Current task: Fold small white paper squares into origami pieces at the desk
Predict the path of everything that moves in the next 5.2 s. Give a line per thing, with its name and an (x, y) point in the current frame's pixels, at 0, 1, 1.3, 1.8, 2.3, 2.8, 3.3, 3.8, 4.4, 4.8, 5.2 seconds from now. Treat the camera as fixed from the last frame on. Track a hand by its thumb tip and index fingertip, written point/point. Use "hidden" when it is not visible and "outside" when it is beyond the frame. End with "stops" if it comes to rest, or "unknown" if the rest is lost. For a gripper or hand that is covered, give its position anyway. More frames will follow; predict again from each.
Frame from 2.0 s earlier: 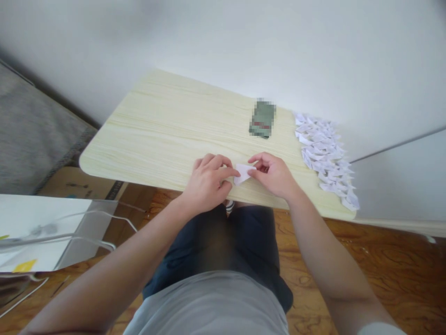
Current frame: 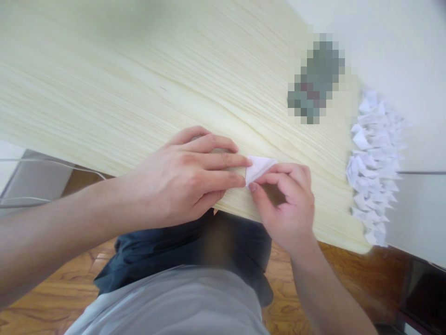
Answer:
small white folded paper: (257, 168) (258, 169) (258, 169) (258, 168) (258, 168) (259, 168) (259, 173) (255, 176) stops
left hand: (229, 186)/(247, 189) (228, 187)/(246, 186) (228, 189)/(247, 189) (226, 188)/(246, 187) (227, 187)/(246, 189) (227, 188)/(246, 191) (232, 191)/(247, 190) (253, 178)/(262, 176) (251, 191)/(260, 185) (244, 192)/(249, 192) (243, 196)/(244, 199)
right hand: (258, 184)/(258, 184) (256, 185)/(255, 185) (256, 184)/(255, 185) (255, 186)/(256, 185) (259, 184)/(258, 180) (264, 182)/(258, 177) (289, 183)/(284, 169) (270, 194)/(264, 188) (263, 197)/(256, 193) (265, 188)/(262, 187) (263, 190)/(259, 190)

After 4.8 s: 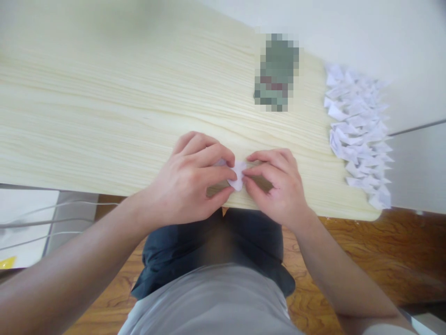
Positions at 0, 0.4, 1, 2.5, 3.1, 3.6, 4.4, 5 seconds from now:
left hand: (229, 185)/(235, 184) (230, 188)/(232, 190) (231, 185)/(232, 188) (228, 187)/(230, 188) (225, 187)/(229, 188) (222, 189)/(229, 190) (212, 190)/(225, 185) (218, 163)/(222, 160)
right hand: (249, 177)/(245, 177) (248, 179)/(243, 180) (244, 183)/(243, 179) (242, 184)/(242, 179) (241, 186)/(241, 179) (239, 185)/(241, 178) (237, 186)/(240, 178) (238, 189)/(243, 165)

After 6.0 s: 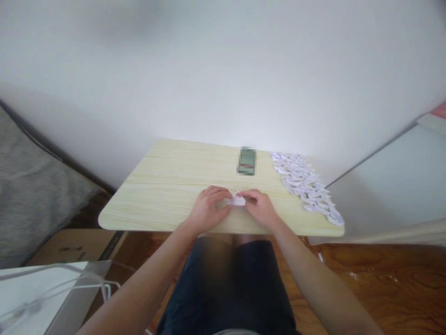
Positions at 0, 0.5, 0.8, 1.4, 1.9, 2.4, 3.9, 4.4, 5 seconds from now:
small white folded paper: (237, 200) (236, 205) (237, 205) (238, 204) (237, 204) (236, 203) (235, 207) (233, 212) (232, 214)
left hand: (229, 205)/(234, 200) (229, 206)/(233, 205) (231, 210)/(237, 207) (234, 209)/(236, 209) (235, 208)/(235, 208) (235, 209)/(234, 208) (233, 218)/(237, 211) (225, 216)/(232, 214) (224, 218)/(232, 215)
right hand: (246, 202)/(237, 195) (245, 213)/(240, 209) (244, 214)/(239, 211) (244, 214)/(240, 211) (243, 210)/(242, 210) (243, 210)/(242, 209) (245, 207)/(241, 207) (243, 210)/(239, 210) (235, 228)/(230, 223)

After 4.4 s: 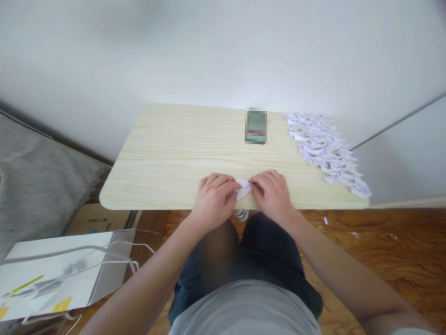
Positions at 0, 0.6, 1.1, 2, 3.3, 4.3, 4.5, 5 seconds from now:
small white folded paper: (243, 188) (242, 191) (242, 195) stops
left hand: (235, 193)/(242, 190) (233, 194)/(242, 191) (234, 200)/(240, 196) stops
right hand: (254, 185)/(250, 185) (246, 205)/(241, 200) (245, 208)/(242, 208) (243, 207)/(241, 208) (243, 205)/(243, 204) (244, 206)/(248, 194) stops

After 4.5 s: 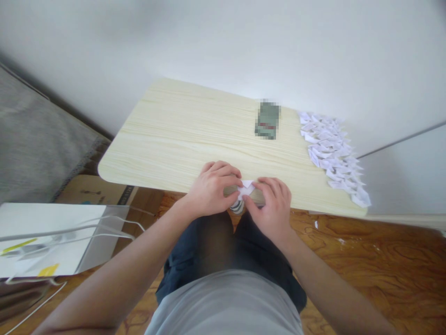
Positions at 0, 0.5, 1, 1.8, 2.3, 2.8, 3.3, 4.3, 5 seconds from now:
left hand: (237, 192)/(242, 189) (236, 192)/(242, 189) (235, 189)/(240, 189) (235, 199)/(241, 198) (235, 199)/(241, 197) (236, 199)/(241, 196) (236, 199)/(239, 198) (235, 191)/(235, 194) (233, 191)/(237, 191)
right hand: (248, 196)/(253, 186) (249, 197)/(253, 183) (248, 198)/(251, 186) (254, 204)/(252, 195) (255, 202)/(252, 196) (254, 202)/(252, 196) (255, 200)/(252, 196) (255, 193)/(257, 195) (256, 193)/(254, 194)

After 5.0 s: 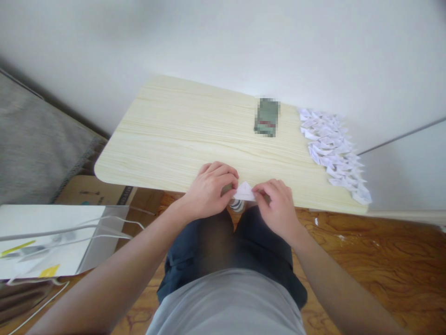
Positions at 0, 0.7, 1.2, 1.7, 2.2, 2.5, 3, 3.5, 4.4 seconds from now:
small white folded paper: (244, 193) (244, 194) (245, 197) (250, 185) (248, 184) stops
left hand: (232, 190)/(236, 190) (231, 199)/(239, 195) (237, 199)/(241, 197) (247, 183)/(244, 184) (243, 180)/(240, 179) (241, 181)/(239, 180) (241, 184)/(239, 182) (244, 181)/(240, 180) (241, 182)/(239, 183)
right hand: (256, 192)/(254, 193) (255, 204)/(251, 197) (257, 199)/(254, 197) (255, 185)/(253, 187) (258, 181)/(258, 180) stops

